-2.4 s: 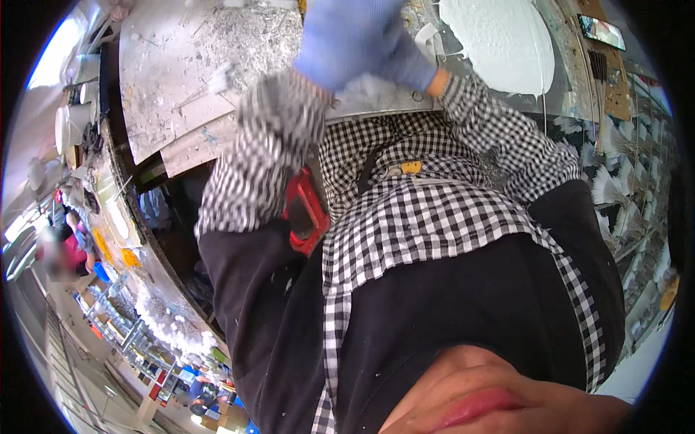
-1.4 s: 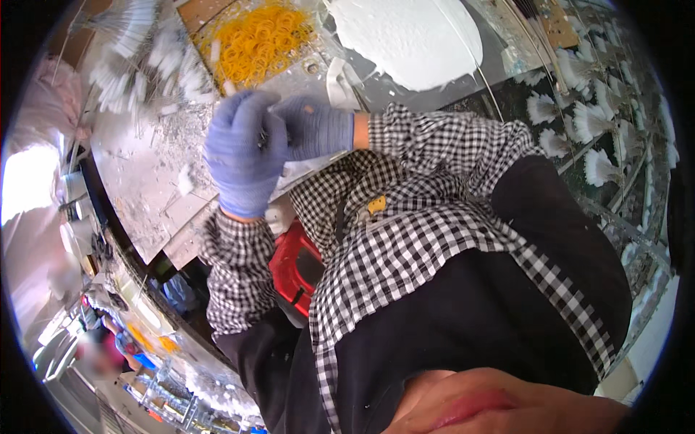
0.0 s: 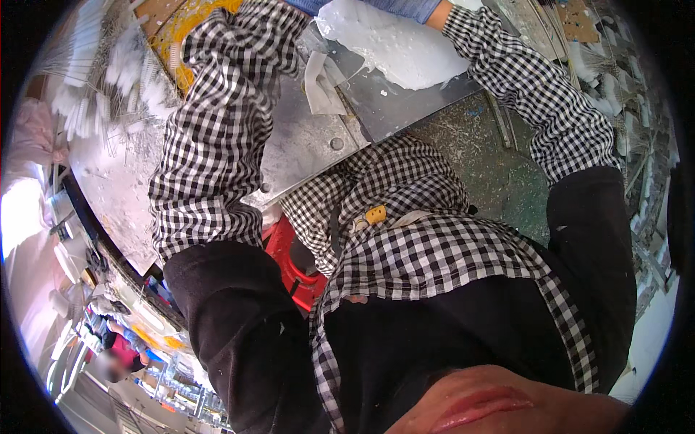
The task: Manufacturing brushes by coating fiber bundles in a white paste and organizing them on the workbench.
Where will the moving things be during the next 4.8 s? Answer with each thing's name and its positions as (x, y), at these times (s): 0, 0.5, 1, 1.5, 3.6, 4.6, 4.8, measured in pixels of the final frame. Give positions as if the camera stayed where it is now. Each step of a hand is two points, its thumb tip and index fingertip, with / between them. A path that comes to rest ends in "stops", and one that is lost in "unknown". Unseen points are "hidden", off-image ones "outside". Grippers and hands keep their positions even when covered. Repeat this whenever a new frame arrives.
bundle of white wire-handled brushes: hidden hidden hidden hidden (150, 110) (226, 57) (255, 52)
left hand: outside outside outside outside (171, 86)/(165, 73) (262, 71)/(249, 50) (278, 81)/(257, 48)
right hand: outside outside outside outside (213, 33)/(216, 24) (174, 59)/(150, 14) outside

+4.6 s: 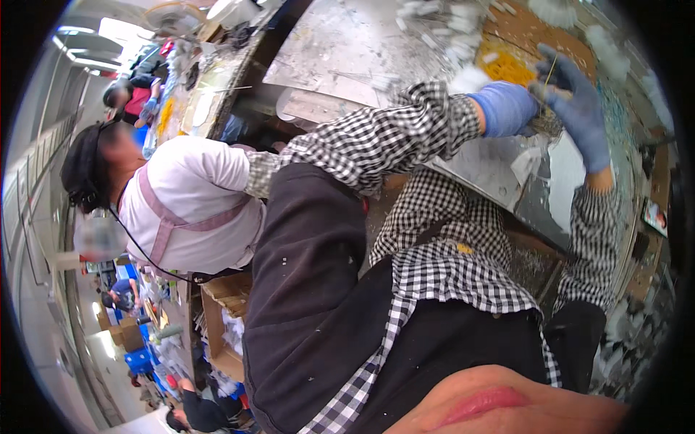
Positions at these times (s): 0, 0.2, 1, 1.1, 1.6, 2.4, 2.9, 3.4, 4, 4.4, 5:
bundle of white wire-handled brushes: (534, 109) (546, 125) (484, 133) (476, 134) (476, 137) (522, 149) (563, 154) (548, 159) (558, 134) (561, 138) (564, 140)
left hand: (532, 131)/(537, 118) (542, 144)/(547, 125) (499, 139)/(502, 119) (498, 165)/(506, 141) (496, 177)/(507, 158) (535, 122)/(537, 123) (595, 155)/(603, 147) (580, 163)/(591, 165) (593, 117)/(593, 109) (593, 108)/(593, 98) (598, 131)/(607, 115)
right hand: (535, 84)/(541, 53) (568, 72)/(552, 65) (598, 143)/(595, 120) (591, 159)/(582, 142) (568, 178)/(561, 165) (563, 173)/(562, 161) (576, 172)/(580, 161) (563, 169)/(564, 158) (589, 166)/(589, 160) (576, 153)/(580, 150) (576, 155)/(582, 150)

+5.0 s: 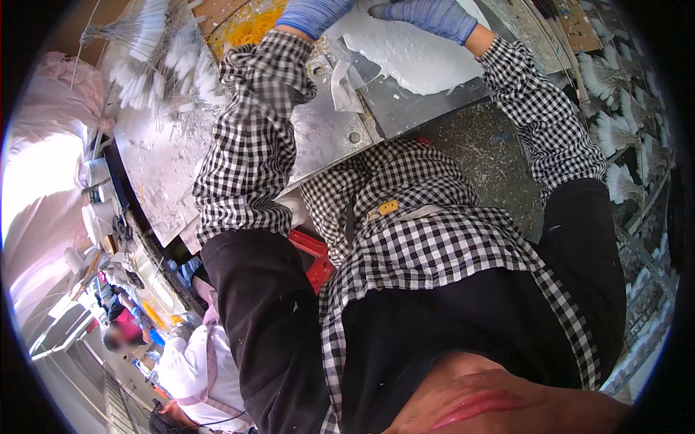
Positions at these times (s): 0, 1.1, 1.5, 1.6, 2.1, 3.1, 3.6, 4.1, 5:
bundle of white wire-handled brushes: (347, 20) (353, 28) (339, 18) (338, 18) (357, 18) (308, 34) (298, 121) (326, 123) (315, 122)
left hand: outside outside outside outside outside (281, 16)/(277, 10) (347, 132)/(337, 109) (290, 118)/(307, 95) (292, 91)/(294, 74)
right hand: (374, 14)/(378, 0) (381, 24)/(380, 13) (378, 4)/outside (380, 5)/outside (379, 13)/outside (450, 42)/(448, 29) (417, 115)/(415, 107) (418, 115)/(413, 108) (323, 114)/(327, 77)

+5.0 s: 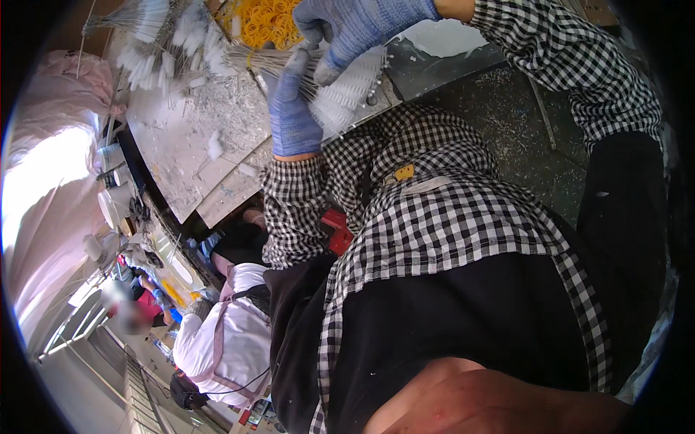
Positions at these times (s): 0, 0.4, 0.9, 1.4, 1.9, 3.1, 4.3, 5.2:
bundle of white wire-handled brushes: (324, 85) (328, 61) (320, 57) (322, 54) (307, 50) (299, 51) (380, 4) outside
left hand: (297, 55)/(301, 39) (328, 40)/(299, 2) (298, 41)/(294, 24) (296, 30)/(290, 13) (280, 29)/(273, 16) (269, 26)/(271, 4) outside outside
right hand: (330, 73)/(334, 38) (352, 45)/(349, 24) (364, 28)/(349, 20) (366, 32)/(351, 21) (332, 25)/(325, 15) (327, 33)/(323, 27) outside outside

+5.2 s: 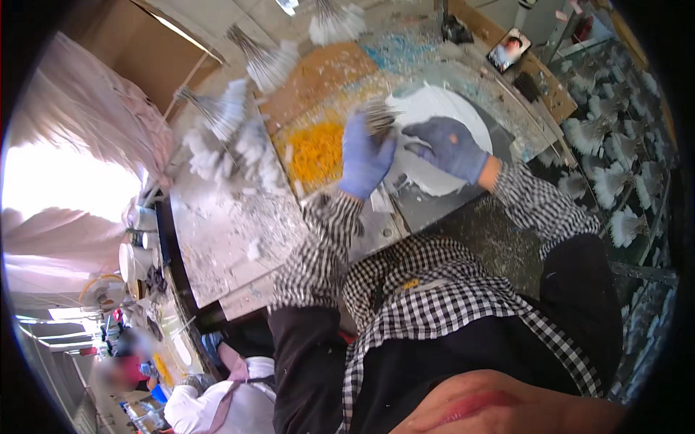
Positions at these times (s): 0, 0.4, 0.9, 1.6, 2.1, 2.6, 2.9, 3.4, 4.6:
bundle of white wire-handled brushes: (379, 122) (354, 212) (350, 228) (280, 258) (246, 280) (260, 271) (260, 264) (269, 256) (267, 272)
bundle of white wire-handled brushes: (335, 21) (335, 21) (335, 21) (335, 21) (335, 21) (335, 21) (335, 21) (335, 21) outside
left hand: (397, 129)/(384, 111) (334, 209)/(368, 188) (324, 231)/(351, 210) (253, 249)/(244, 230) (247, 252)/(240, 251) (256, 244)/(251, 242) (254, 233)/(250, 229) (258, 224)/(255, 214) (250, 241)/(249, 232)
right hand: (411, 144)/(411, 134) (457, 162)/(451, 151) (462, 208)/(453, 190) (391, 120)/(391, 114) (356, 124)/(355, 124) (371, 128)/(370, 124) (382, 91)/(381, 86) outside outside

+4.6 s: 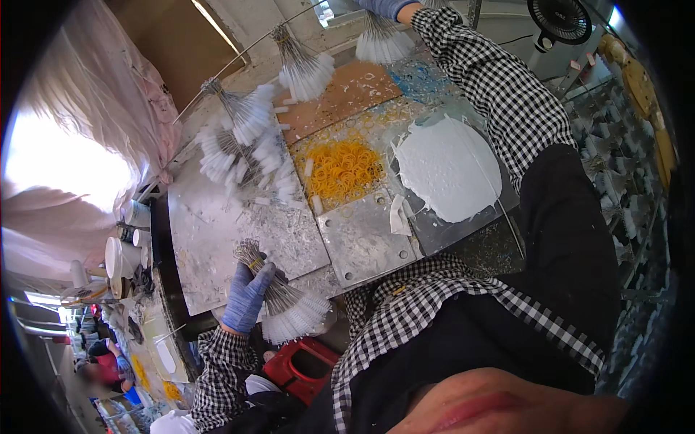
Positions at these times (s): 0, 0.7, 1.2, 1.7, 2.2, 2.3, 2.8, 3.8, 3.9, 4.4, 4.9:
bundle of white wire-handled brushes: (282, 298) (279, 300) (278, 293) (280, 290) (279, 292) (280, 292) (278, 295) (272, 302) (272, 302) (272, 311) (268, 299)
bundle of white wire-handled brushes: (381, 38) (395, 37) (444, 18) (451, 13) (454, 19) (454, 20) (439, 20) (432, 22) (433, 22) (423, 21) (423, 21)
left hand: (268, 267)/(264, 256) (265, 271)/(260, 260) (264, 264)/(259, 254) (264, 260)/(261, 250) (262, 261)/(258, 251) (262, 261)/(258, 251) (261, 266)/(256, 254) (256, 274)/(251, 265) (256, 274)/(251, 265) (258, 282)/(255, 275) (269, 278)/(258, 277)

